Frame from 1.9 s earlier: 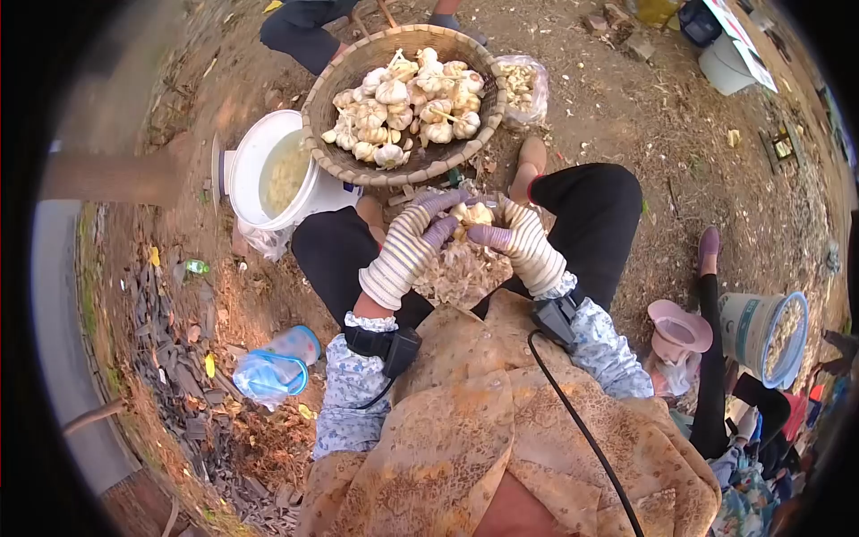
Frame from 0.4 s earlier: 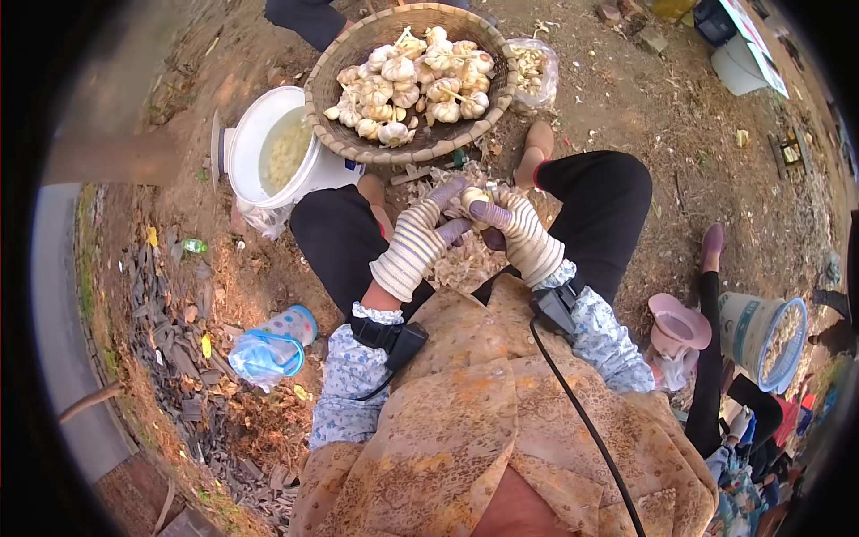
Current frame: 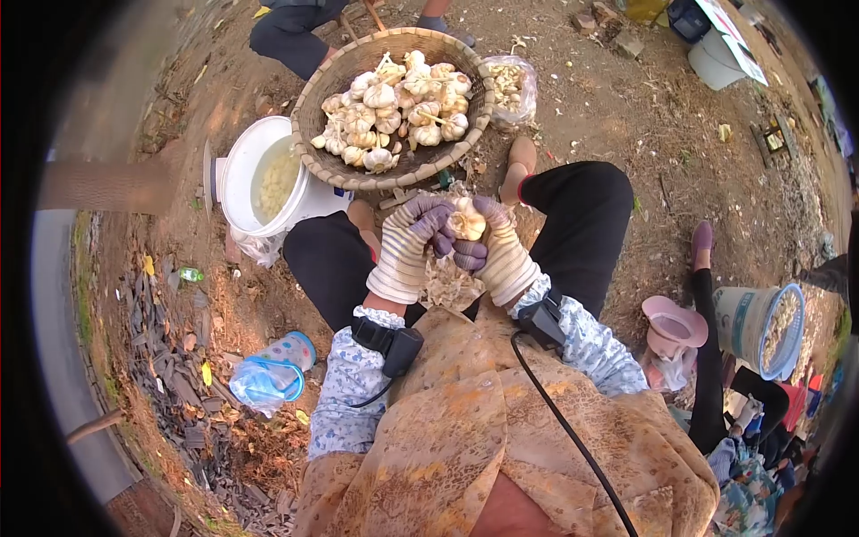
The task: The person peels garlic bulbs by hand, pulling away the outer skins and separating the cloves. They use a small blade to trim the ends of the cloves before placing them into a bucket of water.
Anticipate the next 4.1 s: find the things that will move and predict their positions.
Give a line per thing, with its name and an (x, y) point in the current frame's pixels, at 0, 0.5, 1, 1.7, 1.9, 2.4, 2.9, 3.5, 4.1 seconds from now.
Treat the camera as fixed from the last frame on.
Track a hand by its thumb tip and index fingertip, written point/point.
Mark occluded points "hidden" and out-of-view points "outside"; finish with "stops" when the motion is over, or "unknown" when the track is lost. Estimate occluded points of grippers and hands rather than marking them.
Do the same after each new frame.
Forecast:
garlic bulb: (466, 222) (502, 194) (464, 213) (465, 221) (470, 218) (419, 244) (425, 257) (431, 265) (421, 264)
garlic clove: hidden hidden hidden hidden hidden (429, 206) (431, 216) (441, 230) (440, 225)
left hand: (442, 213)/(449, 211) (448, 237)/(450, 218) (450, 217)/(452, 196) (433, 209)/(452, 213) (436, 215)/(452, 211) (411, 209)/(426, 201) (425, 216)/(428, 202) (436, 227)/(443, 217) (428, 225)/(438, 215)
right hand: (483, 197)/(461, 214) (498, 202)/(498, 182) (463, 235)/(472, 190) (467, 231)/(458, 212) (470, 226)/(463, 207) (435, 242)/(435, 220) (444, 233)/(440, 219) (446, 237)/(443, 240) (449, 238)/(444, 245)

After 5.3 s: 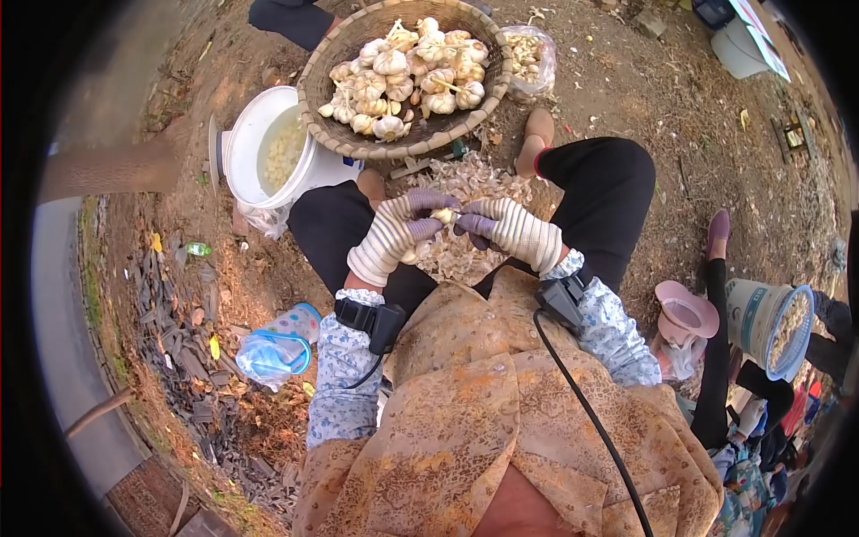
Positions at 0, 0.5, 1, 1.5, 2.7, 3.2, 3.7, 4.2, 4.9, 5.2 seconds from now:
garlic bulb: (413, 251) (409, 239) (442, 245) (439, 247) (437, 249) (439, 247) (430, 247) (435, 251) (438, 254) (398, 231)
small metal blade: (459, 213) (453, 207) (466, 198) (479, 190) (487, 180) (493, 182) (498, 185) (479, 183) (483, 180) (496, 175)
garlic clove: (443, 215) (428, 202) (462, 195) (460, 197) (456, 198) (460, 198) (441, 197) (452, 198) (451, 207) (409, 184)
left hand: (444, 223)/(452, 204) (417, 199)/(430, 191) (452, 198)/(458, 188) (457, 201)/(460, 191) (452, 200)/(454, 196) (451, 199)/(459, 190) (426, 189)/(446, 193) (447, 203)/(456, 191) (442, 199)/(460, 192) (395, 184)/(414, 176)
right hand: (462, 221)/(461, 235) (475, 206)/(466, 229) (460, 206)/(459, 200) (471, 204)/(468, 208) (470, 193)/(468, 199) (480, 198)/(473, 204) (486, 201)/(482, 207) (465, 195)/(465, 199) (467, 195)/(461, 196) (482, 193)/(476, 196)

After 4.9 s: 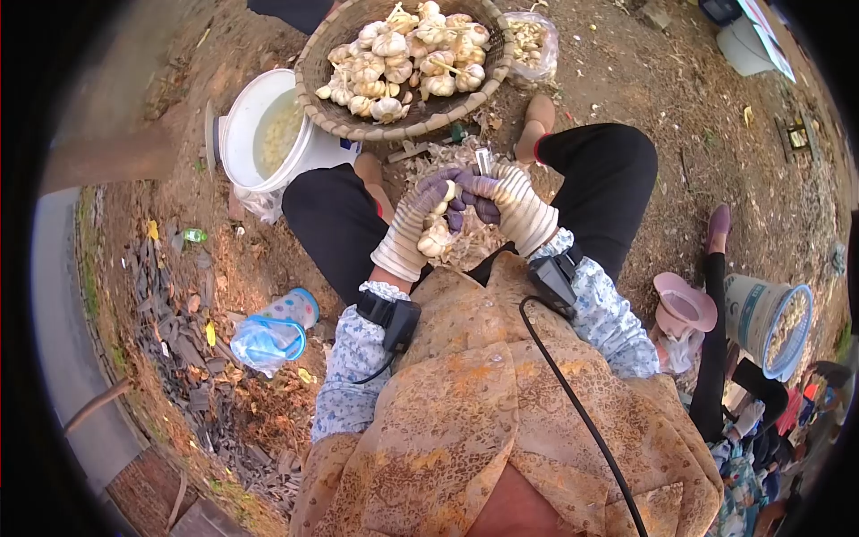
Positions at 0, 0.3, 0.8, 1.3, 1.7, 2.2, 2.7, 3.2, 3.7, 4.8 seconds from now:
garlic bulb: (435, 238) (394, 213) (358, 196) (374, 179) (442, 164) (468, 163) (468, 171) (468, 167) (423, 203) (428, 225)
garlic clove: (450, 189) (407, 166) (371, 150) hidden hidden hidden hidden hidden hidden hidden
garlic clove: hidden hidden hidden hidden hidden hidden (449, 170) (435, 163) (427, 170) (445, 183)
left hand: (440, 182)/(459, 175) (391, 165)/(411, 158) (355, 146)/(372, 135) (362, 132)/(374, 132) (417, 136)/(430, 129) (444, 163)/(454, 154) (447, 165)/(451, 162) (424, 161)/(443, 156) (414, 164)/(428, 171) (439, 184)/(450, 183)
right hand: (466, 178)/(460, 179) (482, 175)/(476, 178) (476, 181)/(475, 172) (464, 172)/(467, 175) (456, 175)/(446, 163) (485, 153)/(470, 165) (474, 164)/(466, 174) (472, 162)/(463, 160) (458, 176)/(455, 160) (455, 195)/(449, 198)

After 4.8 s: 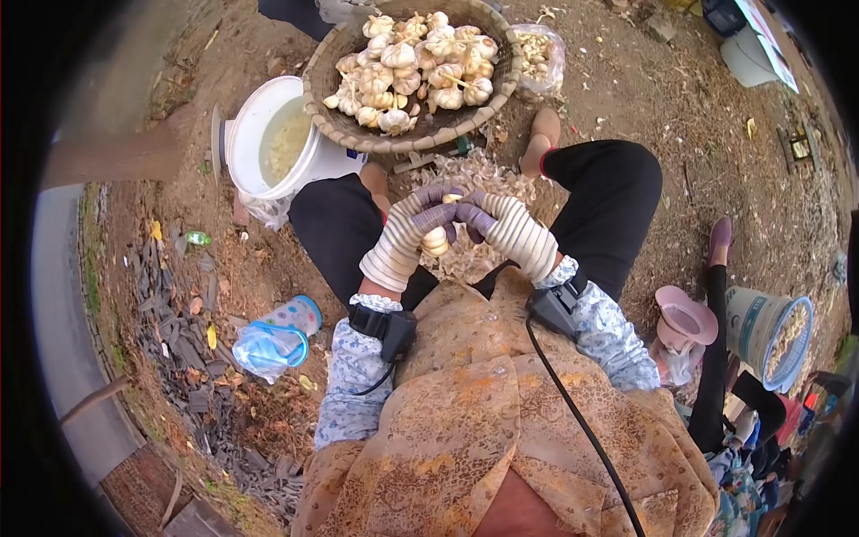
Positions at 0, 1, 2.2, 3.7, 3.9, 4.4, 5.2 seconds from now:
garlic bulb: (435, 240) (414, 236) (429, 233) (444, 181) (439, 189) (449, 197) (453, 212)
small metal blade: hidden hidden (466, 186) (474, 170) hidden hidden hidden
garlic clove: (452, 199) (425, 195) (443, 196) hidden hidden hidden hidden
left hand: (447, 200)/(457, 198) (429, 205)/(433, 192) (437, 194)/(454, 188) (420, 167)/(436, 159) (417, 174)/(426, 163) (419, 175)/(438, 175) (418, 188)/(439, 200)
right hand: (463, 211)/(456, 213) (469, 193)/(468, 205) (482, 180)/(479, 193) (456, 195)/(452, 174) (436, 211)/(448, 178) (460, 197)/(460, 177) (457, 218)/(449, 197)

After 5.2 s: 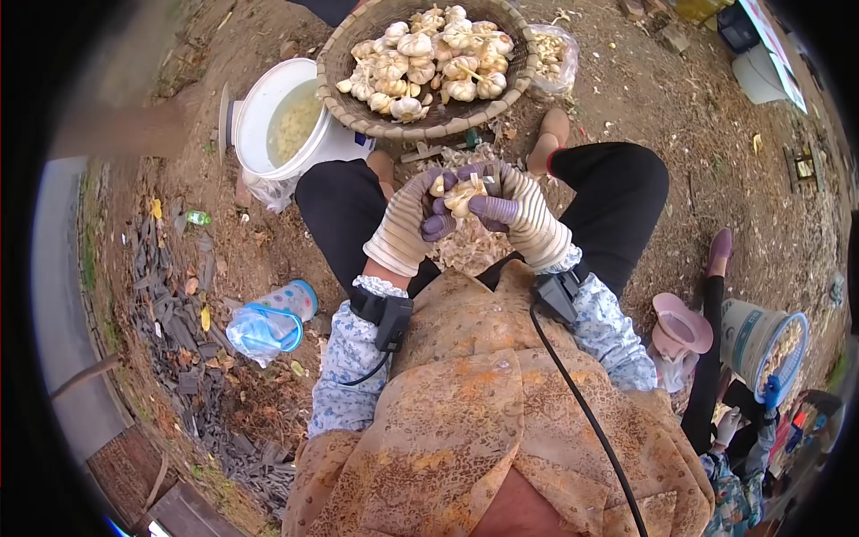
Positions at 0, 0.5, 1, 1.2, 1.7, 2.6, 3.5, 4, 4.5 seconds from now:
garlic bulb: (464, 196) (442, 206) (422, 222) (420, 226) (427, 228) hidden (401, 248) (415, 236) (435, 237)
garlic clove: (438, 187) (438, 186) (439, 185) (441, 193) (447, 192) (439, 210) (439, 213) (430, 190) (452, 191)
left hand: (430, 172)/(451, 185) (423, 169)/(442, 170) (428, 175)/(443, 176) (436, 177)/(449, 177) (443, 181)/(456, 179) (443, 220)/(454, 196) (443, 226)/(455, 206) (434, 197)/(440, 182) (442, 189)/(462, 185)
right hand: (469, 202)/(461, 182) (435, 223)/(439, 177) (455, 195)/(447, 198) (455, 203)/(450, 210) (458, 202)/(451, 208) (452, 216)/(452, 209) (456, 216)/(451, 233) (481, 179)/(468, 196) (469, 190)/(470, 196)

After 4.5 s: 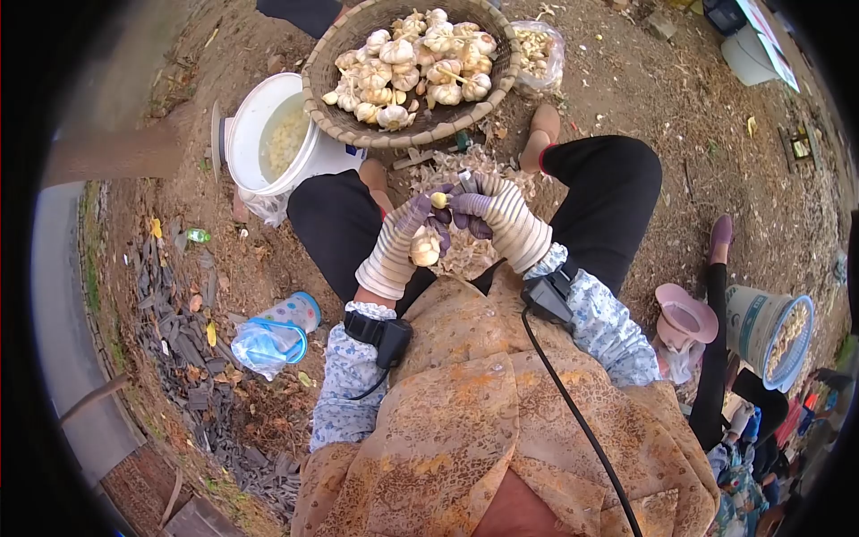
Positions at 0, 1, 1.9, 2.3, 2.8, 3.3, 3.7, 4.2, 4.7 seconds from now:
garlic bulb: (425, 247) (413, 204) (442, 203) (422, 214) (428, 231) (419, 238) (414, 240) (423, 245) hidden
garlic clove: hidden hidden hidden (419, 181) (436, 189) (433, 201) (435, 201) (445, 198) (432, 208)
left hand: (429, 199)/(449, 193) (393, 152)/(413, 157) (417, 181)/(435, 189) (403, 176)/(421, 178) (425, 183)/(432, 183) (423, 191)/(430, 198) (422, 192)/(433, 202) (435, 199)/(447, 198) (433, 216)/(429, 198)
right hand: (456, 198)/(457, 204) (414, 222)/(414, 185) (457, 201)/(446, 190) (432, 219)/(426, 194) (444, 205)/(444, 197) (446, 215)/(443, 202) (447, 212)/(443, 218) (451, 207)/(446, 221) (444, 214)/(451, 209)

